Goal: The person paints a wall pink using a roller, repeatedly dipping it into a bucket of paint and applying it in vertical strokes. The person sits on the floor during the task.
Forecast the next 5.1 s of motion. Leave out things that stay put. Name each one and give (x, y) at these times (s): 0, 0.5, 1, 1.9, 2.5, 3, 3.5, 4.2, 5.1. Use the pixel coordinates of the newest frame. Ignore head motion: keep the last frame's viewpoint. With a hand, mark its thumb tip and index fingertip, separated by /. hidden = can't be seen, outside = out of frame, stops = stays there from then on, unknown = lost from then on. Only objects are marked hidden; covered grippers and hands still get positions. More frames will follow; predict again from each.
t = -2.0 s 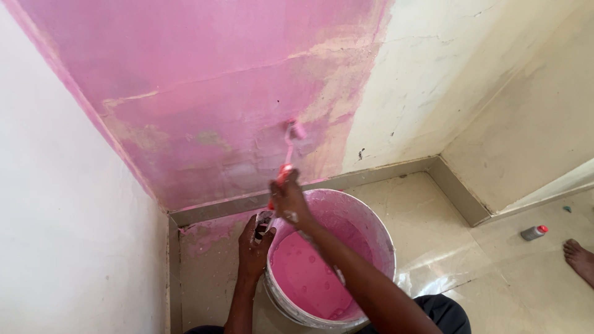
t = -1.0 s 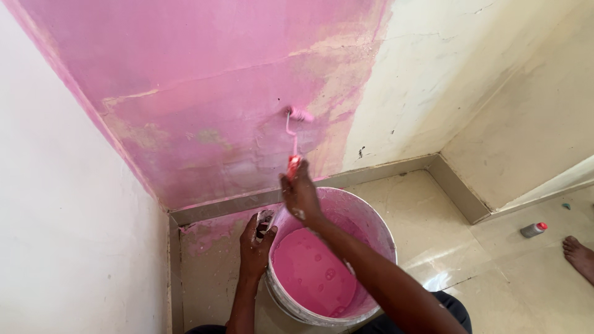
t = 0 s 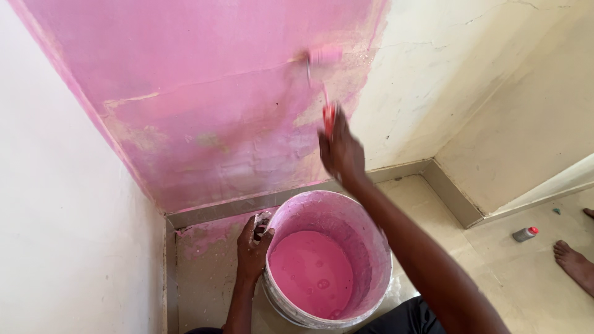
small paint roller with red handle: (326, 95) (311, 104) (303, 98) (305, 103) (297, 103) (312, 42) (287, 125) (168, 116) (311, 74)
right hand: (321, 129)/(341, 105) (307, 139)/(328, 109) (304, 135)/(321, 107) (309, 140)/(322, 110) (294, 141)/(313, 115) (301, 77)/(324, 54) (287, 151)/(302, 128) (208, 135)/(198, 108) (308, 109)/(319, 104)

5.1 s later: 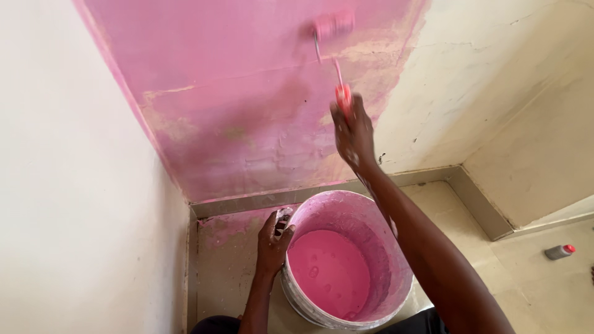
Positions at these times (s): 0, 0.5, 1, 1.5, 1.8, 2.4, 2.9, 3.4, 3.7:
small paint roller with red handle: (339, 72) (325, 135) (316, 63) (295, 107) (296, 80) outside (261, 15) outside (237, 67)
left hand: (292, 226)/(289, 211) (287, 223)/(278, 209) (311, 118)/(318, 119) (299, 130)/(300, 141) (300, 107)/(296, 116) outside/(315, 25) (271, 38)/(273, 64) outside (244, 95)/(245, 107)
right hand: (334, 108)/(345, 103) (325, 156)/(326, 161) (312, 96)/(313, 102) (414, 188)/(400, 193) (384, 245)/(374, 240) (377, 239)/(368, 238) (381, 237)/(370, 238) stops

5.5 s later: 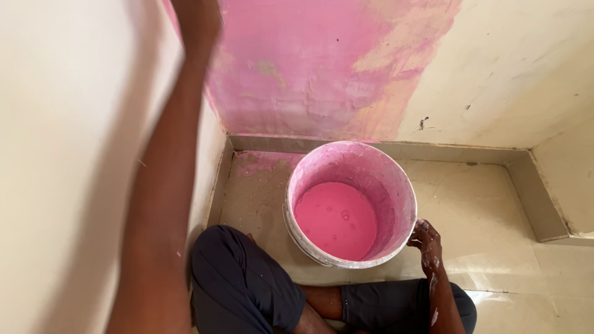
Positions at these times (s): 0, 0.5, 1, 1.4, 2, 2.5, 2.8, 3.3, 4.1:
small paint roller with red handle: hidden hidden hidden (229, 55) (233, 83) (236, 103) (215, 60) (207, 52) (194, 12)

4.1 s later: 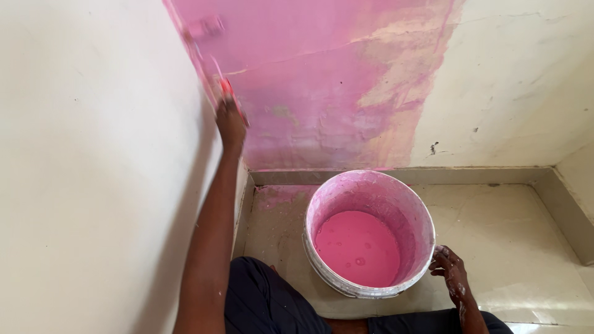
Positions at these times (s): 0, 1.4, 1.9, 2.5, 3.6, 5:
small paint roller with red handle: (219, 71) (283, 163) (282, 131) (270, 148) (241, 136) (305, 143)
left hand: (227, 89)/(240, 102) (286, 170)/(282, 177) (283, 151)/(283, 156) (273, 156)/(279, 169) (242, 136)/(251, 147) (307, 155)/(305, 165)

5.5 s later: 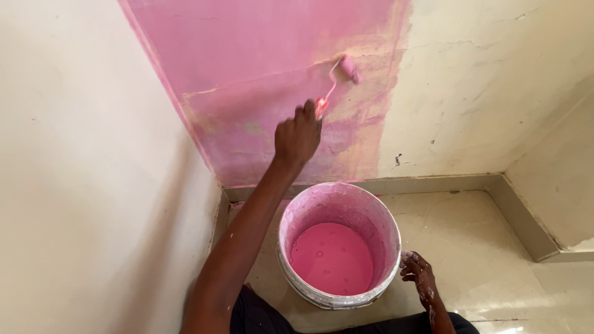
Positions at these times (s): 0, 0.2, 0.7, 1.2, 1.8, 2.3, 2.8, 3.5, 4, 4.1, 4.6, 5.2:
small paint roller with red handle: (329, 93) (343, 75) (238, 95) (273, 86) (318, 84) (314, 155) (400, 170) (508, 2) (459, 33) (449, 39) (383, 165) (393, 110)
left hand: (319, 121)/(308, 109) (317, 94)/(310, 88) (220, 113)/(207, 102) (253, 106)/(242, 98) (302, 108)/(293, 97) (313, 177)/(311, 177) (325, 207)/(335, 205) (285, 217)/(281, 214) (280, 217)/(276, 215) (279, 216)/(275, 213) (278, 218)/(270, 212) (274, 220)/(270, 217)
right hand: (402, 252)/(397, 252) (401, 252)/(396, 254) (398, 251)/(392, 251) (397, 251)/(391, 249) (398, 251)/(391, 250) (393, 243)/(390, 234) (402, 209)/(399, 205) (501, 7)/outside (503, 2)/outside (450, 68)/(474, 38) (385, 181)/(394, 170) (403, 119)/(408, 112)

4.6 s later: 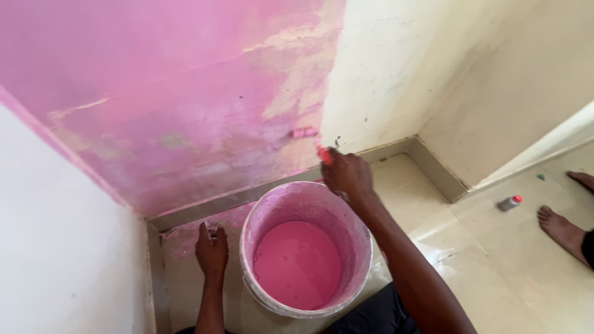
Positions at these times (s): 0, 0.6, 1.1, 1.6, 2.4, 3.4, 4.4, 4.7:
small paint roller with red handle: (319, 148) (326, 93) (303, 173) (349, 52) (321, 167) (338, 135) (290, 235) (307, 241)
right hand: (325, 163)/(330, 151) (338, 101)/(339, 93) (305, 167)/(305, 163) (361, 54)/(365, 54) (325, 171)/(325, 165) (355, 150)/(354, 138) (309, 241)/(295, 238) (327, 249)/(325, 247)

